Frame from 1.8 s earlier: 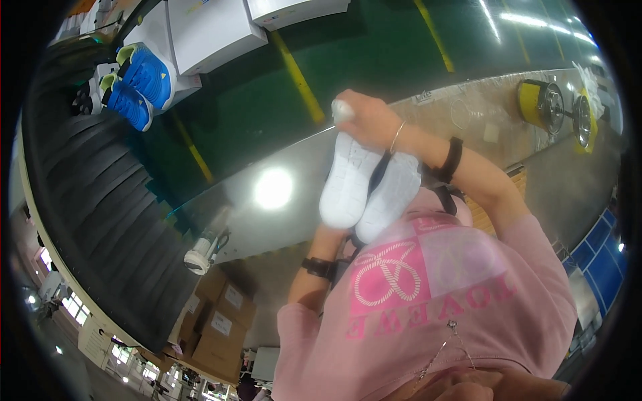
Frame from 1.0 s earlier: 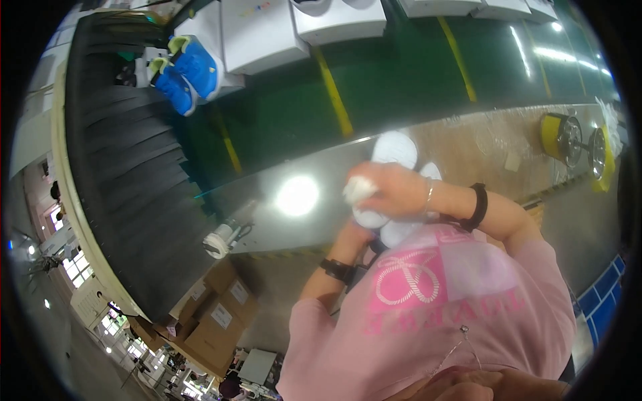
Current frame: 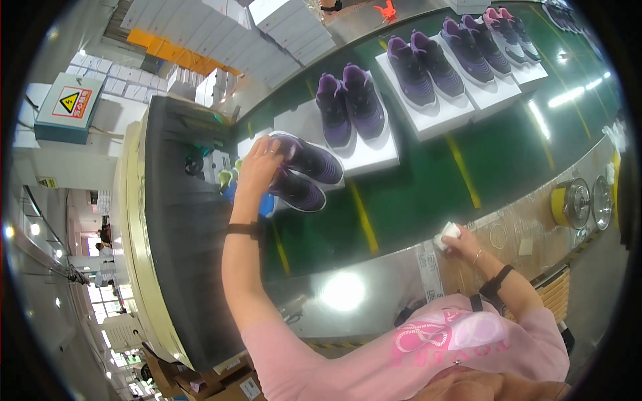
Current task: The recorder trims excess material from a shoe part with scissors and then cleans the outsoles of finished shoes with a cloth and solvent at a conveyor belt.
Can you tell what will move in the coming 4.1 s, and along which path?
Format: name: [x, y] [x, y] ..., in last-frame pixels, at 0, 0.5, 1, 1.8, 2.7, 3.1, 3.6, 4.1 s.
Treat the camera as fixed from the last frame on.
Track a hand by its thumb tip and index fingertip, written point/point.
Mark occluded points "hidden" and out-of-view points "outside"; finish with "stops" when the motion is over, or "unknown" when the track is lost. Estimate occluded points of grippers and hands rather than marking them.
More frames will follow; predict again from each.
white wadded cloth: [447, 236] [448, 236] [450, 234] [451, 231] [452, 231] [453, 230] [458, 227] [580, 213]
pair of purple sneakers with white soles: [301, 171] [277, 174] stops
pair of purple sneakers with white soles: [350, 105] [351, 106] [370, 121] [475, 175] [355, 137] [352, 138] [409, 252] [415, 266]
left hand: [273, 164]/[279, 157] [367, 100]/[342, 82] [363, 124]/[351, 117] [449, 155]/[438, 145] [359, 119]/[362, 111] [347, 126]/[350, 119] [399, 277]/[410, 271] [414, 301]/[413, 288]
right hand: [443, 238]/[444, 233] [445, 238]/[445, 234] [448, 234]/[447, 231] [449, 232]/[448, 230] [450, 232]/[449, 229] [450, 231]/[450, 229] [456, 227]/[451, 223] [571, 214]/[582, 204]

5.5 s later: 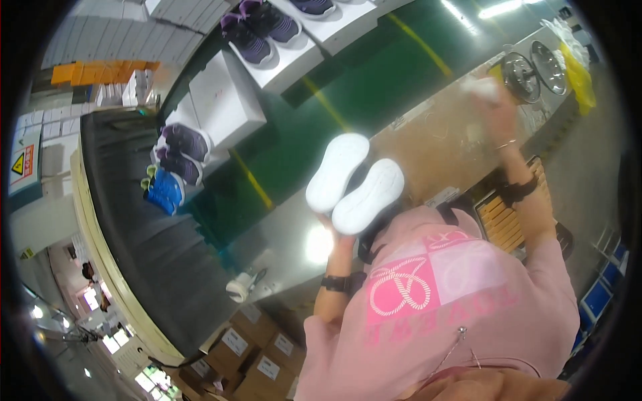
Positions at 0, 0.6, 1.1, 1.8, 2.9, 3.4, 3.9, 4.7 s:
white wadded cloth: [481, 89] [362, 153] [353, 193] [340, 167] [367, 202] [380, 204] [409, 206] [409, 164]
pair of purple sneakers with white soles: [354, 185] [366, 185] [371, 193] [378, 193] [380, 180] stops
left hand: [310, 209]/[333, 189] [325, 205]/[345, 186] [329, 207]/[349, 192] [347, 200]/[354, 191] [336, 198]/[357, 182] [336, 199]/[356, 181] [374, 189]/[372, 174] [344, 195]/[360, 172]
right hand: [472, 94]/[483, 79] [359, 171]/[355, 155] [355, 195]/[347, 181] [344, 171]/[339, 152] [373, 205]/[362, 189] [386, 208]/[376, 195] [413, 206]/[405, 195] [411, 167]/[411, 148]

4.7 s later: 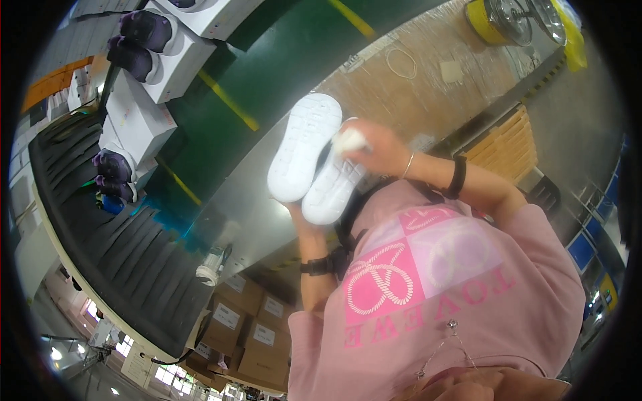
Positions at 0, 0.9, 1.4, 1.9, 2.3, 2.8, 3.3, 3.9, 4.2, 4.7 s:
white wadded cloth: [349, 141] [340, 114] [348, 118] [342, 120] [337, 116] [485, 39] [542, 14] [535, 20] [538, 17] [334, 112]
pair of purple sneakers with white soles: [320, 159] [121, 163] [115, 152] stops
pair of purple sneakers with white soles: [142, 44] [142, 44] [142, 44] [123, 67] [152, 93] [283, 155] [283, 153] [285, 151] [319, 148] [318, 148]
left hand: [270, 192]/[291, 156] [98, 157]/[102, 150] [103, 94]/[97, 102] [143, 53]/[124, 59] [188, 135]/[171, 110] [282, 200]/[289, 189] [319, 183]/[299, 163] [295, 173]/[283, 161] [275, 175]/[285, 145] [274, 171]/[297, 146]
right hand: [351, 146]/[351, 121] [336, 123]/[338, 114] [343, 126]/[347, 118] [335, 128]/[339, 121] [329, 124]/[334, 120] [471, 42]/[483, 27] [535, 12]/[548, 8] [530, 21]/[543, 16] [531, 14]/[545, 11] [334, 127]/[330, 101]

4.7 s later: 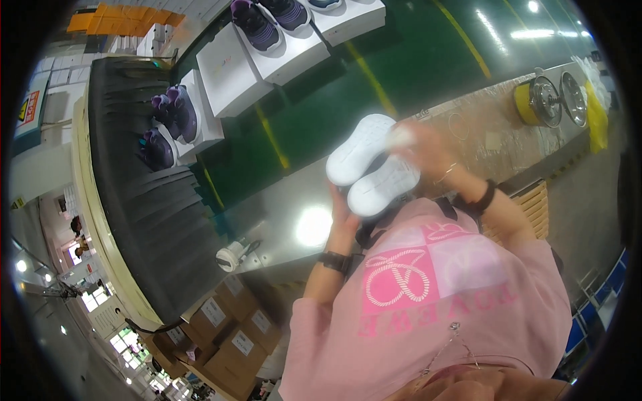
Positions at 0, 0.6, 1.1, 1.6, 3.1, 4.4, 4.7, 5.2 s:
white wadded cloth: [399, 137] [362, 169] [401, 125] [341, 156] [421, 140] [442, 129] [436, 126] [437, 125]
pair of purple sneakers with white soles: [373, 166] [375, 168] [380, 173] [384, 172] [390, 156] [395, 159] [391, 161] [314, 118]
left hand: [327, 176]/[351, 163] [330, 177]/[356, 165] [336, 180]/[356, 168] [338, 179]/[357, 168] [348, 165]/[368, 149] [363, 163]/[376, 145] [358, 165]/[373, 148] [273, 125]/[289, 115]
right hand: [396, 149]/[398, 128] [366, 174]/[364, 154] [393, 142]/[394, 126] [344, 161]/[342, 139] [420, 152]/[418, 136] [435, 138]/[442, 125] [431, 138]/[433, 120] [434, 128]/[433, 122]

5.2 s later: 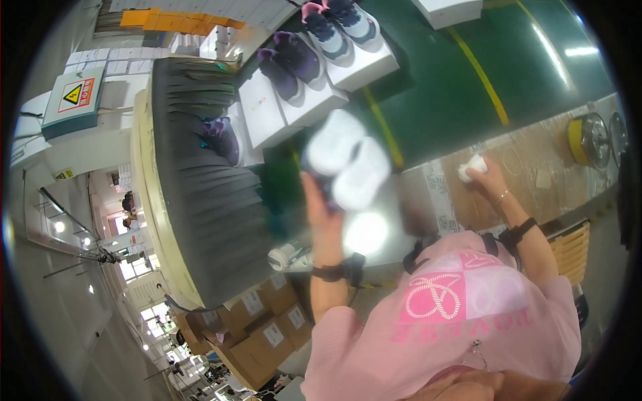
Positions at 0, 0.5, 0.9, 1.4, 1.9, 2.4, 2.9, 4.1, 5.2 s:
white wadded cloth: [471, 167] [474, 173] [479, 175] [477, 173] [473, 166] [474, 165] [480, 160] [400, 211] [374, 198]
pair of purple sneakers with white soles: [346, 159] [251, 121] [242, 129] stops
pair of purple sneakers with white soles: [289, 65] [289, 65] [285, 67] [291, 85] [396, 189] [398, 189] [401, 190] [410, 205] [410, 210]
left hand: [302, 175]/[320, 160] [219, 106]/[226, 106] [299, 54]/[274, 52] [309, 101]/[292, 90] [383, 221]/[392, 218] [416, 231]/[411, 210] [416, 219]/[400, 201] [381, 219]/[398, 206] [379, 224]/[395, 213]
right hand: [467, 171]/[469, 163] [471, 176]/[474, 168] [476, 177]/[479, 173] [473, 175]/[477, 171] [467, 168]/[470, 164] [469, 167]/[471, 163] [485, 156]/[480, 157] [403, 211]/[398, 191] [377, 209]/[373, 189]

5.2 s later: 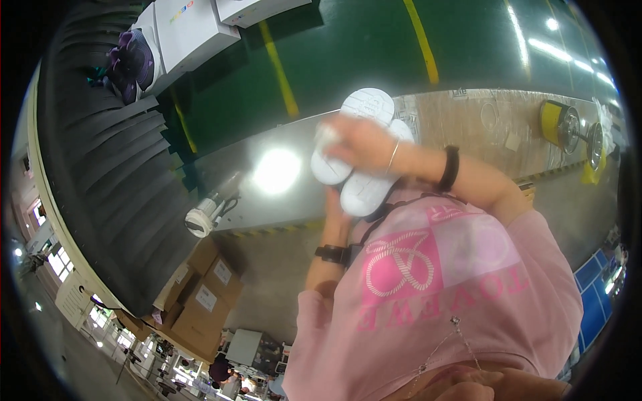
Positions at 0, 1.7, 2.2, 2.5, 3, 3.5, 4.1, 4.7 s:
white wadded cloth: [326, 135] [426, 131] [407, 119] [392, 132] [421, 100] [416, 109] stops
pair of purple sneakers with white soles: [362, 152] [357, 148] [361, 153] [359, 152] [339, 143] [155, 67] [140, 33] [140, 33]
left hand: [322, 169]/[340, 154] [319, 171]/[341, 145] [324, 171]/[338, 146] [324, 170]/[337, 147] [294, 167]/[307, 137] [120, 78]/[133, 67] outside [249, 2]/outside
right hand: [331, 151]/[325, 123] [413, 152]/[414, 129] [400, 133]/[406, 107] [393, 141]/[395, 113] [432, 92]/[418, 92] [415, 108]/[408, 106] [419, 113]/[412, 109] [418, 113]/[410, 109]

